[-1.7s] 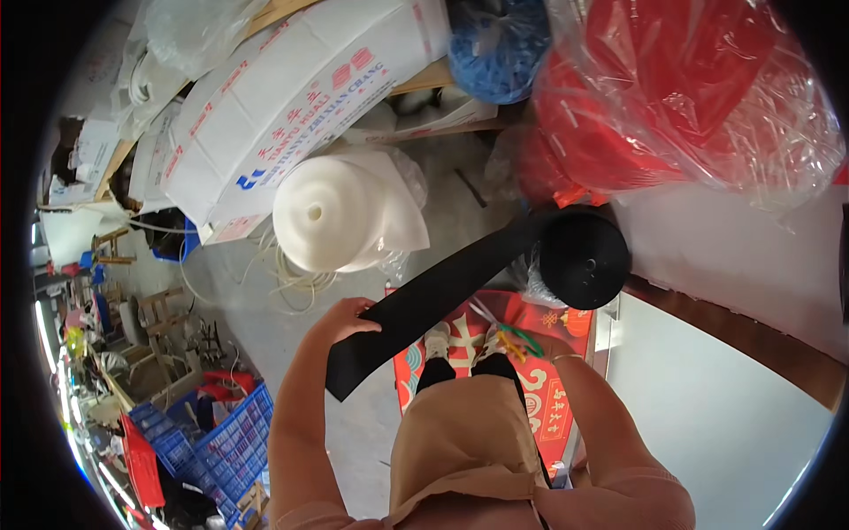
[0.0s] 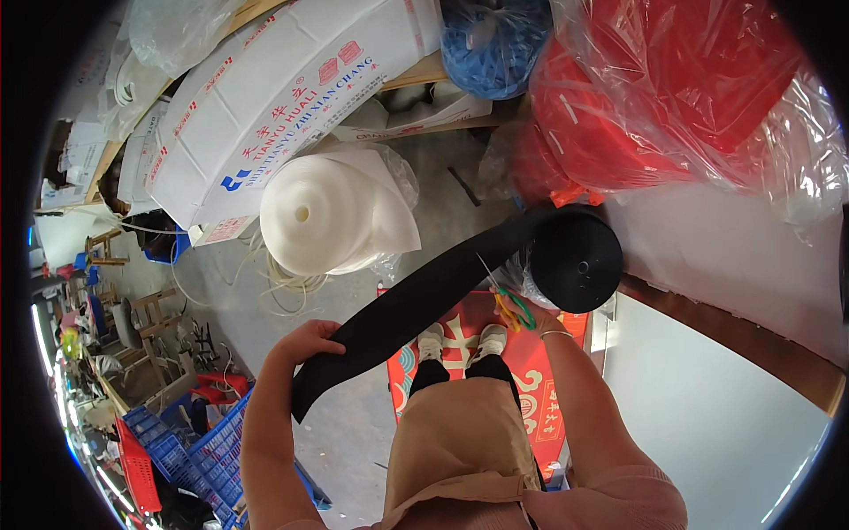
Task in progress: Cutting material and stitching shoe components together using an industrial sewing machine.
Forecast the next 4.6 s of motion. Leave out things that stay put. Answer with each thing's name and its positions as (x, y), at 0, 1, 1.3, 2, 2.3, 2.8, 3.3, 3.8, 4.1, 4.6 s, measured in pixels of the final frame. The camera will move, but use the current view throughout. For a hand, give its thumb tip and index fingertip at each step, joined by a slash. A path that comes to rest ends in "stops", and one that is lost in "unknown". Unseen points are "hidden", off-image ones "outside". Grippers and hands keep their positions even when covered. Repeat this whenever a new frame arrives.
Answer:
scissors with green and yellow handles: (505, 301) (521, 320) (521, 311) (509, 316) (506, 312) (506, 319) (575, 373) (362, 357) (149, 389) (92, 363)
long black fabric strip: (393, 319) (487, 279) (479, 295) (459, 306) (435, 307) (450, 329) (355, 398) (250, 419) (170, 413) (114, 367)
left hand: (342, 352)/(349, 339) (481, 287)/(474, 267) (470, 269)/(467, 263) (467, 290)/(458, 289) (454, 288)/(450, 289) (466, 319)/(460, 310) (343, 403)/(345, 402) (251, 432)/(255, 426) (173, 423)/(175, 414) (115, 371)/(119, 365)
right hand: (506, 301)/(496, 297) (517, 318)/(505, 305) (518, 310)/(504, 297) (510, 319)/(500, 319) (502, 314)/(492, 316) (501, 316)/(496, 322) (566, 361)/(564, 361) (370, 341)/(380, 329) (170, 384)/(166, 360) (109, 358)/(100, 348)

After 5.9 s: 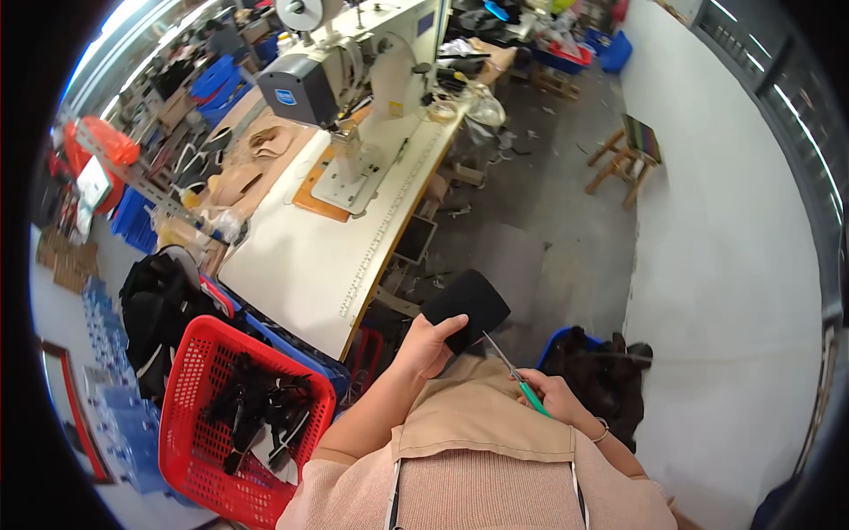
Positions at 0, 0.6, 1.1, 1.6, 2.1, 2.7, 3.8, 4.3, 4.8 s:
scissors with green and yellow handles: (519, 379) (516, 313) (438, 296) (377, 242) (341, 219) (341, 219) (341, 219) hidden hidden
long black fabric strip: (467, 306) (431, 284) (358, 286) (300, 290) (405, 281) (189, 441) (297, 219) hidden hidden
red plastic basket of black straps: (245, 417) (245, 417) (245, 417) (245, 417) (245, 417) (245, 417) (248, 422) (216, 352) (304, 227)
pile of black leather pieces: (159, 311) (159, 311) (159, 311) (159, 311) (159, 311) (159, 311) (159, 311) (159, 311) (215, 372)
left hand: (465, 318)/(467, 300) (435, 293)/(426, 279) (363, 294)/(355, 279) (309, 288)/(303, 282) (395, 270)/(408, 273) (224, 412)/(243, 418) (314, 441)/(311, 441) (317, 419)/(312, 413) (274, 418)/(275, 433)
right hand: (513, 402)/(515, 377) (524, 338)/(512, 316) (461, 321)/(446, 300) (385, 247)/(376, 234) (375, 243)/(383, 250) (660, 219)/(665, 208) (331, 242)/(330, 205) (356, 302)/(346, 295) (391, 241)/(387, 241)

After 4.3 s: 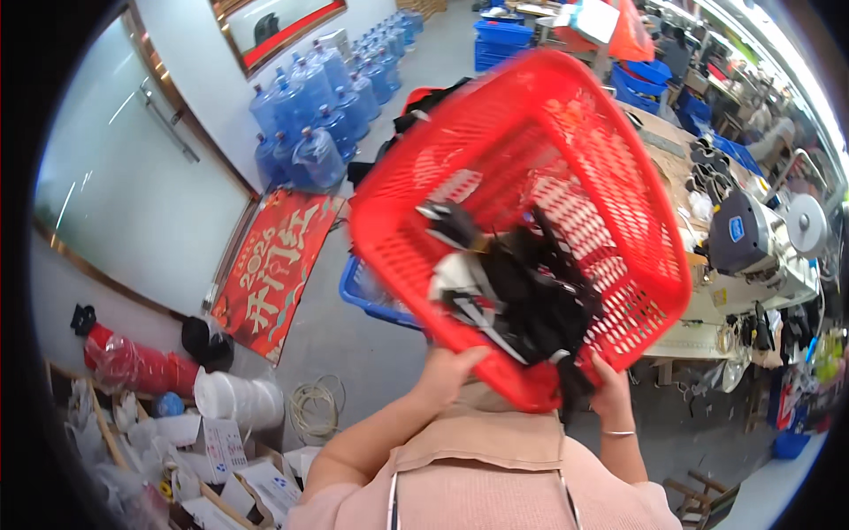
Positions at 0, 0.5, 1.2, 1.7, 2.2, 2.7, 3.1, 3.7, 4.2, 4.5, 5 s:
red plastic basket of black straps: (520, 232) (627, 270) (622, 256) stops
pile of black leather pieces: (411, 122) (443, 196) (449, 191) (447, 183) (446, 176) (455, 162) (456, 164) (450, 157) (446, 155) (446, 160) (447, 171)
left hand: (482, 353)/(482, 344) (423, 274)/(403, 274) (409, 197)/(420, 201) (431, 175)/(447, 190) (401, 250)/(411, 245) (469, 286)/(460, 284) (464, 250)/(463, 230) (462, 222)/(458, 216) (450, 218)/(445, 212) (450, 221)/(444, 214) (399, 273)/(382, 258)
right hand: (597, 358)/(594, 342) (628, 351)/(625, 345) (498, 303)/(495, 305) (472, 243)/(460, 244) (468, 226)/(473, 216) (504, 177)/(492, 170) (507, 170)/(492, 163) (493, 166)/(483, 159) (484, 164)/(471, 157) (485, 166)/(472, 160) (493, 189)/(474, 182)

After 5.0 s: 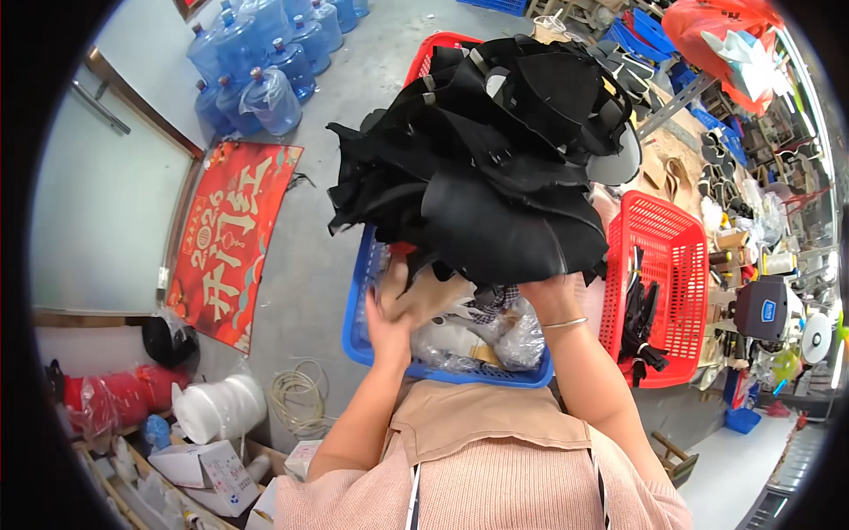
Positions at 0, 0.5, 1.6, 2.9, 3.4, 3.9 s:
red plastic basket of black straps: (655, 291) (655, 291) (655, 291) (455, 311) stops
pile of black leather pieces: (480, 166) (522, 120) stops
folded beige leather pieces: (427, 294) (335, 381) (601, 423) (617, 327) (626, 303) (595, 300)
left hand: (417, 311)/(388, 284) (298, 442)/(307, 389) (608, 440)/(624, 419) (457, 382)/(444, 367) (531, 410)/(526, 396) (520, 400)/(516, 394)
right hand: (564, 224)/(537, 207) (501, 352)/(490, 344) (622, 455)/(625, 443) (653, 351)/(645, 335) (668, 340)/(663, 330) (606, 408)/(611, 411)

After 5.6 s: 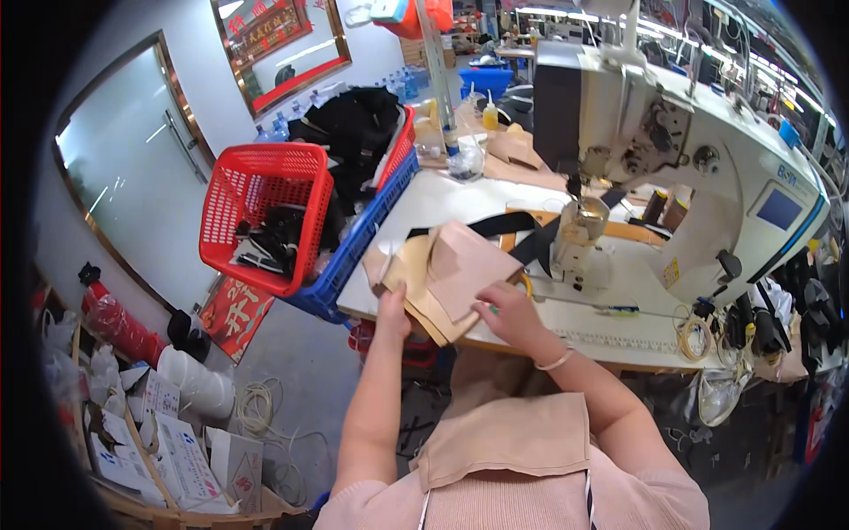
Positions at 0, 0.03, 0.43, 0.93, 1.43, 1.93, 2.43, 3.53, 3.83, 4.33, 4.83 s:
long black fabric strip: (494, 225) (494, 225) (494, 225) (494, 225) (494, 225) (494, 225) (494, 225) (487, 134) (528, 278) (527, 298) (483, 311)
folded beige leather pieces: (442, 276) (441, 276) (435, 278) (420, 271) (409, 259) (398, 251) (431, 224) (459, 195) stops
beige leather sheet with yellow backing: hidden hidden hidden hidden hidden (461, 224) (682, 352) (629, 294) stops
left hand: (404, 280)/(407, 275) (404, 281)/(407, 276) (382, 268)/(389, 261) (375, 257)/(354, 246) (425, 248)/(428, 244) (380, 249)/(382, 242) (386, 224)/(370, 219) (439, 115)/(435, 115) (486, 354)/(488, 332) (498, 231)/(500, 222) (412, 240)/(411, 230)
right hand: (486, 316)/(490, 307) (468, 307)/(475, 294) (429, 297)/(447, 277) (428, 286)/(441, 274) (431, 273)/(446, 253) (512, 210)/(510, 209) (769, 315)/(770, 297) (559, 308)/(552, 304) (523, 276)/(501, 281) (554, 386)/(551, 387) (627, 326)/(625, 322)

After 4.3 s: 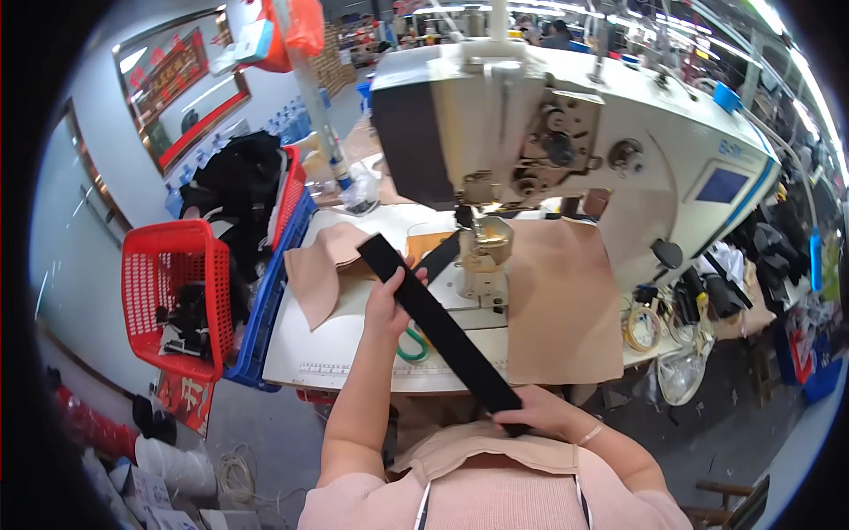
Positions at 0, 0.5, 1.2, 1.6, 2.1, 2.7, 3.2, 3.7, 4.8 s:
long black fabric strip: (444, 337) (407, 353) (318, 340) (380, 214) (434, 368) (438, 373) (370, 317) (374, 335) (471, 291)
beige leather sheet with yellow backing: (562, 301) (562, 301) (562, 301) (556, 305) (560, 307) (592, 271) (594, 294) (540, 333) (531, 318)
left hand: (399, 270)/(400, 258) (316, 296)/(314, 285) (309, 276)/(305, 268) (277, 219)/(265, 214) (421, 372)/(402, 348) (468, 340)/(469, 332) (274, 296)/(247, 298) (469, 323)/(467, 293) (472, 244)/(473, 242)
right hand: (495, 420)/(493, 420) (563, 336)/(560, 331) (530, 226)/(534, 222) (551, 221)/(551, 213) (580, 236)/(574, 227) (643, 231)/(643, 220) (665, 249)/(664, 244) (554, 276)/(553, 269) (499, 237)/(509, 241)

